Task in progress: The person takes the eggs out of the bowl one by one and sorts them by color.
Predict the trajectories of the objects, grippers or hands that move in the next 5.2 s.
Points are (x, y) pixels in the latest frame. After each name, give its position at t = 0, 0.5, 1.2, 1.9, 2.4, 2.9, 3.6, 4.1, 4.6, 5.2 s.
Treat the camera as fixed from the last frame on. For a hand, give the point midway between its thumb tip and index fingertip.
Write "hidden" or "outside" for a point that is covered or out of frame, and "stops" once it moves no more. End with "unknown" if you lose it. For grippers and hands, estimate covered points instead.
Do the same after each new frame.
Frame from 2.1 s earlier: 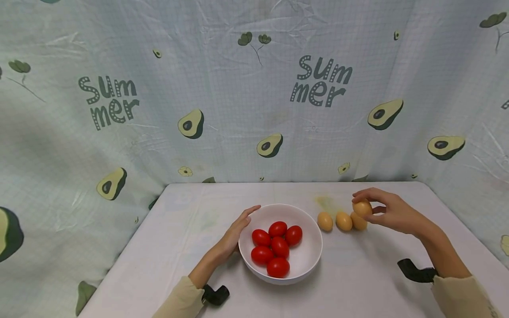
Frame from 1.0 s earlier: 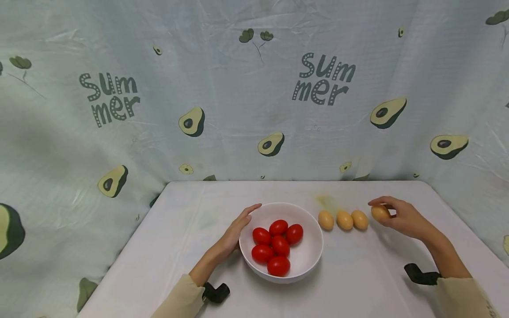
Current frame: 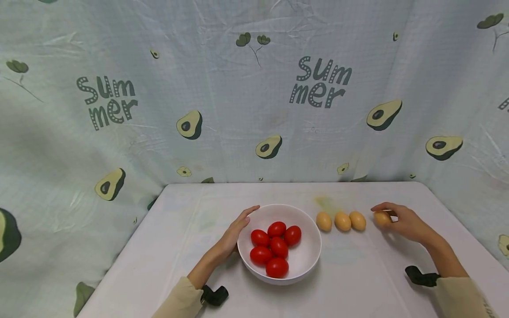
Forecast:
right hand: (373, 218) (368, 219) (366, 221) (366, 220) (365, 207) (344, 207) (291, 207) (260, 217) (254, 235) (253, 242)

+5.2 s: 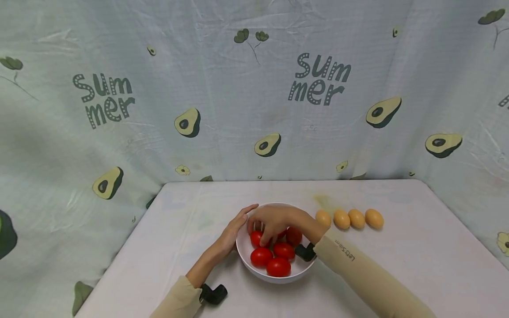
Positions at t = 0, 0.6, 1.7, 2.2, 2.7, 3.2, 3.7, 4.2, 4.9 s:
red egg: (258, 238) (260, 231) (300, 215) (322, 219) (337, 231) (338, 244) (337, 252) stops
right hand: (252, 240) (253, 232) (292, 216) (313, 219) (330, 232) (330, 245) (329, 252) stops

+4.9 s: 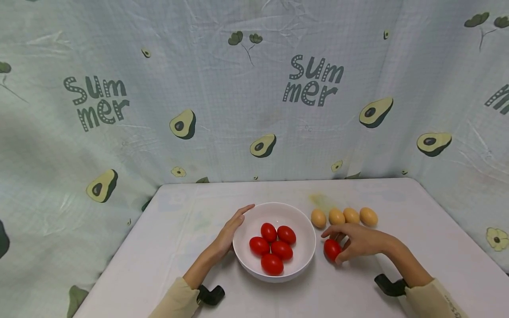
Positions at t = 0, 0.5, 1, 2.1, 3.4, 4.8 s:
red egg: (259, 246) (259, 246) (259, 246) (259, 246) (261, 245) (264, 233)
right hand: (324, 250) (323, 236) (320, 226) (264, 213) (253, 245) (256, 235)

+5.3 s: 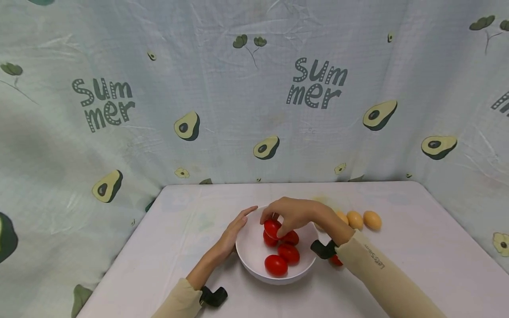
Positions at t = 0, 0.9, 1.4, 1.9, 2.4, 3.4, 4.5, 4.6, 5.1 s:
red egg: (274, 229) (299, 221) (320, 220) (340, 228) (350, 236) (356, 248) (351, 248) stops
right hand: (266, 231) (291, 223) (312, 221) (332, 227) (340, 236) (348, 248) (340, 230) (338, 229) (330, 224)

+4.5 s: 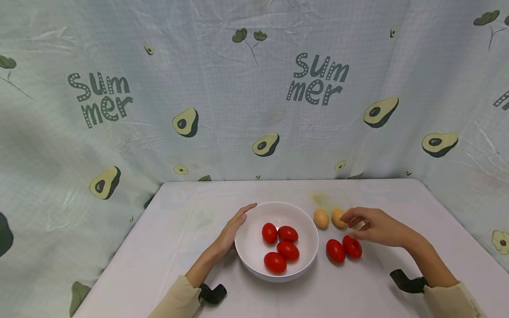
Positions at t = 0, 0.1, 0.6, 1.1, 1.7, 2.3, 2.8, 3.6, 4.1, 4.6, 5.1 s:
right hand: (340, 228) (338, 227) (330, 222) (319, 218) (296, 211) (278, 212) (267, 218) (264, 234) (262, 242) (262, 238) (265, 230)

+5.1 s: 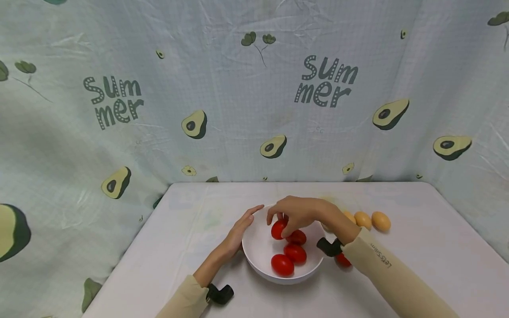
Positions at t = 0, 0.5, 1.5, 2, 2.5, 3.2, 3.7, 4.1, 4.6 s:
red egg: (279, 230) (299, 219) (353, 223) (368, 228) (374, 236) (378, 246) stops
right hand: (272, 232) (291, 222) (344, 225) (358, 231) (365, 238) (371, 246) stops

